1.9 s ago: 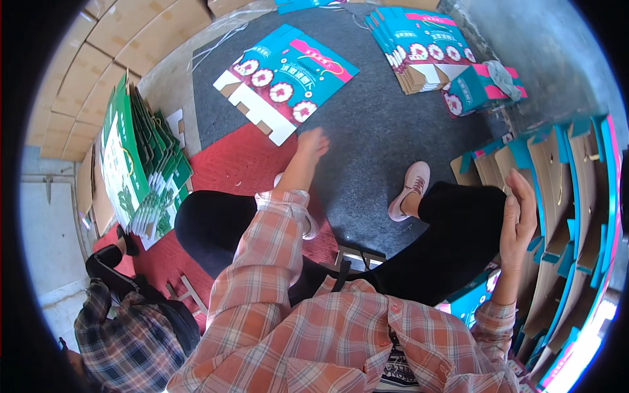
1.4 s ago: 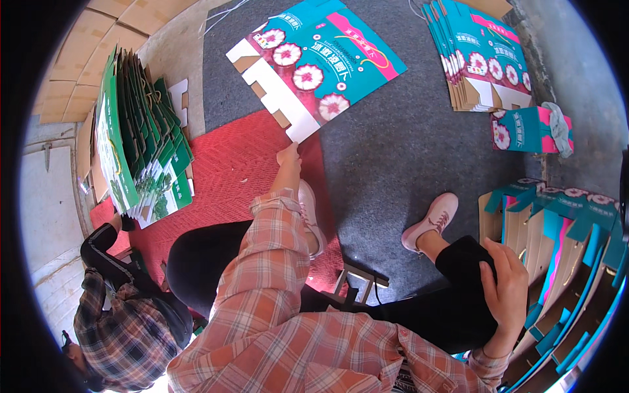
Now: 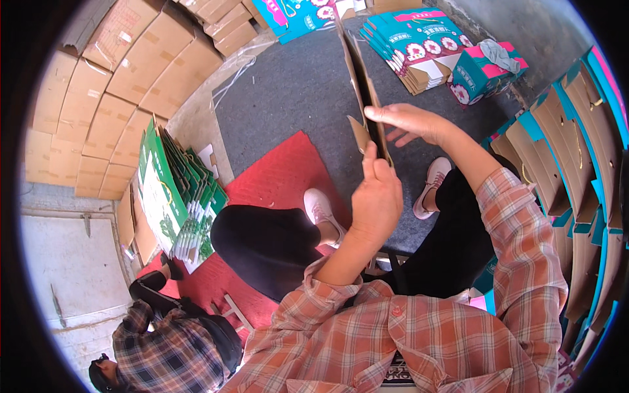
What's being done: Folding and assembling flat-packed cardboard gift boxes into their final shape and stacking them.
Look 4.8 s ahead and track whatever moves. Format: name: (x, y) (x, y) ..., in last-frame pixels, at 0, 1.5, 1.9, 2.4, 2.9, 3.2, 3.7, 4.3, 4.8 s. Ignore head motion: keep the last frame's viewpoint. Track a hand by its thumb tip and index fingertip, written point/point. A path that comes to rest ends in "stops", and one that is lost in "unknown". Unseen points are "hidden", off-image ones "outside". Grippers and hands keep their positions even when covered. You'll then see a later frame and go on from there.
teal and pink cardboard gift box: (362, 88) (359, 144) (352, 132) (365, 140) (376, 133) (383, 118) (390, 129) (396, 129) (394, 136)
left hand: (394, 171)/(381, 163) (298, 169)/(294, 145) (300, 136)/(305, 135) (342, 137)/(345, 139) (333, 133)/(321, 98) (336, 172)/(347, 134) (367, 190)/(368, 150) (374, 197)/(371, 153) (371, 184)/(369, 159)
right hand: (368, 108)/(378, 122) (368, 123)/(356, 120) (338, 21)/(333, 1) (346, 123)/(361, 101) (381, 89)/(382, 78) (404, 76)/(404, 71) (406, 79)/(408, 72) (392, 59)/(391, 38) (398, 62)/(386, 57)

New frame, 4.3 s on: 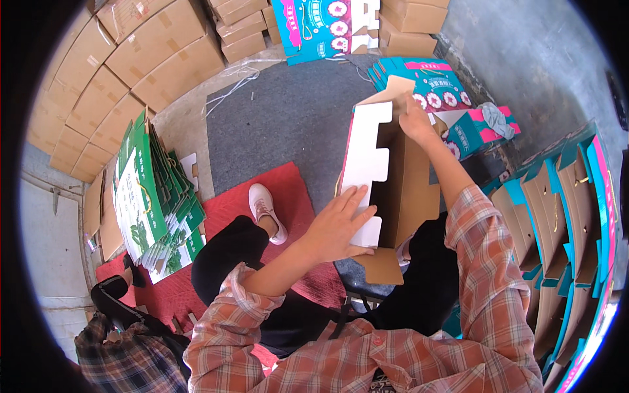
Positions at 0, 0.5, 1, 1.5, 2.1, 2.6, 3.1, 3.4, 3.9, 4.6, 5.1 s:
teal and pink cardboard gift box: (388, 177) (387, 182) (386, 178) (377, 182) (358, 169) (355, 170) (355, 169) (352, 173) (355, 195) (360, 146) (372, 198)
left hand: (371, 248)/(375, 205) (370, 235)/(368, 209) (367, 243)/(365, 209) (396, 247)/(394, 221) (332, 200)/(326, 183) (346, 206)/(333, 176) (347, 209)/(336, 184) (342, 207)/(330, 181) (272, 181)/(288, 189) (260, 174)/(281, 173) (314, 210)/(305, 199)
right hand: (403, 112)/(405, 90) (407, 115)/(396, 107) (396, 132)/(395, 114) (394, 139)/(396, 117) (429, 153)/(427, 154) (390, 182)/(377, 150) (391, 185)/(378, 164) (389, 180)/(384, 158) (425, 125)/(417, 143) (448, 119)/(432, 129) (427, 173)/(423, 175)

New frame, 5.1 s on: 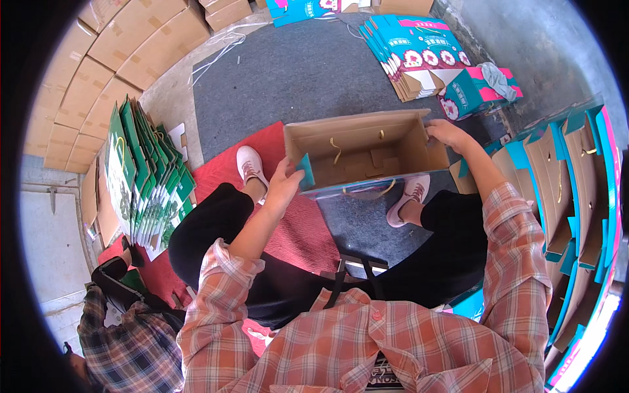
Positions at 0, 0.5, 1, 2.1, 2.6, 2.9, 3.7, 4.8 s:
left hand: (301, 168)/(292, 157) (341, 167)/(322, 151) (329, 168)/(315, 144) (325, 164)/(310, 156) (324, 166)/(307, 156) (307, 168)/(294, 160) (315, 166)/(287, 144) (318, 177)/(294, 155)
right hand: (424, 129)/(419, 131) (408, 134)/(410, 130) (408, 118)/(409, 126) (411, 122)/(412, 126) (416, 102)/(420, 116) (414, 122)/(416, 122) (391, 153)/(378, 119) (414, 181)/(413, 156)

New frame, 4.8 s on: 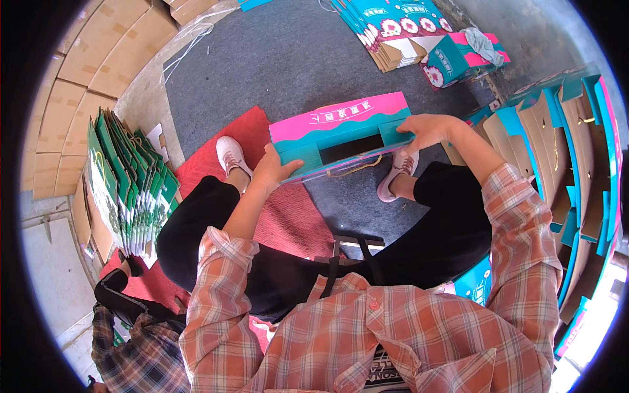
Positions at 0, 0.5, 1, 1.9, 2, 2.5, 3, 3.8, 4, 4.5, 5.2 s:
teal and pink cardboard gift box: (342, 138) (348, 138) (350, 135) (536, 218) (527, 247) (515, 301) (497, 306) (501, 310) (500, 307) (500, 306) (505, 303)
left hand: (302, 159)/(274, 139) (290, 143)/(287, 158) (301, 145)/(293, 149) (273, 136)/(269, 87) (399, 254)/(384, 167) (476, 320)/(514, 280) (468, 314)/(474, 273) (455, 321)/(471, 287) (452, 323)/(469, 288) (455, 322)/(467, 289) (444, 276)/(457, 258)
right hand: (403, 155)/(400, 129) (401, 142)/(404, 121) (389, 131)/(407, 115) (549, 253)/(586, 234) (560, 327)/(575, 307) (503, 373)/(501, 362) (490, 364)/(500, 363) (495, 281)/(514, 273) (495, 285)/(514, 274) (497, 283)/(512, 270) (431, 266)/(444, 253)

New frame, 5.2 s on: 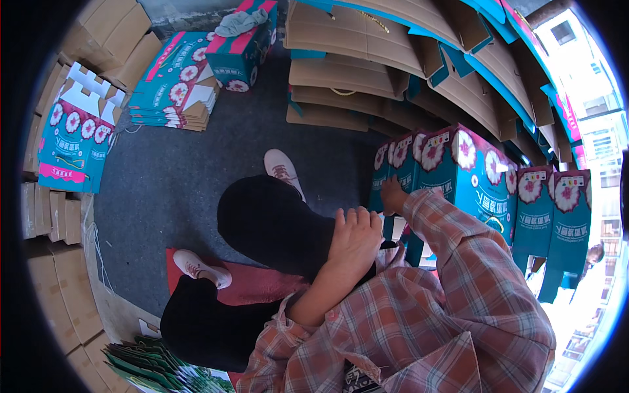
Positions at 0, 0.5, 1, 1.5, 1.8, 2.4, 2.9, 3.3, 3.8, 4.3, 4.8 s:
left hand: (381, 236)/(374, 212) (377, 234)/(369, 211) (379, 235)/(372, 212) (385, 235)/(382, 213) (383, 233)/(387, 213) (336, 246)/(327, 216) (214, 316)/(181, 315) (195, 309)/(166, 311) (220, 252)/(198, 245) (222, 260)/(200, 238) (205, 235)/(188, 214)
right hand: (389, 212)/(389, 191) (392, 220)/(393, 195) (383, 213)/(387, 197) (366, 205)/(368, 198) (310, 204)/(306, 210) (345, 221)/(344, 217) (323, 202)/(323, 200) (327, 199)/(326, 199) (308, 164)/(308, 166) (205, 106)/(210, 111) (207, 103)/(217, 112)

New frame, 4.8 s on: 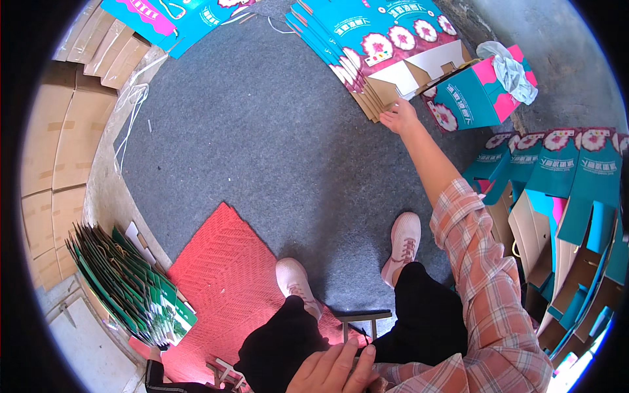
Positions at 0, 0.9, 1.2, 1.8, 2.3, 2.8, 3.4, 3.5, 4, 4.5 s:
stack of flat teal gift boxes: (381, 44) (382, 44) (380, 46) (381, 48) (372, 36) (371, 26) (345, 56) (331, 75) (318, 129) (241, 153)
left hand: (374, 371)/(371, 345) (384, 361)/(391, 335) (384, 357)/(389, 330) (385, 351)/(392, 320) (377, 353)/(387, 321) (374, 358)/(379, 329) (264, 176)/(238, 158) (268, 161)/(249, 158) (278, 176)/(278, 181) (215, 211)/(223, 217)
right hand: (393, 92)/(390, 105) (402, 72)/(392, 84) (394, 81)/(392, 90) (399, 82)/(392, 96) (386, 66)/(377, 77) (373, 51)/(372, 55) (359, 103)/(360, 95) (358, 127)/(355, 119) (405, 157)/(391, 160) (306, 160)/(309, 158)

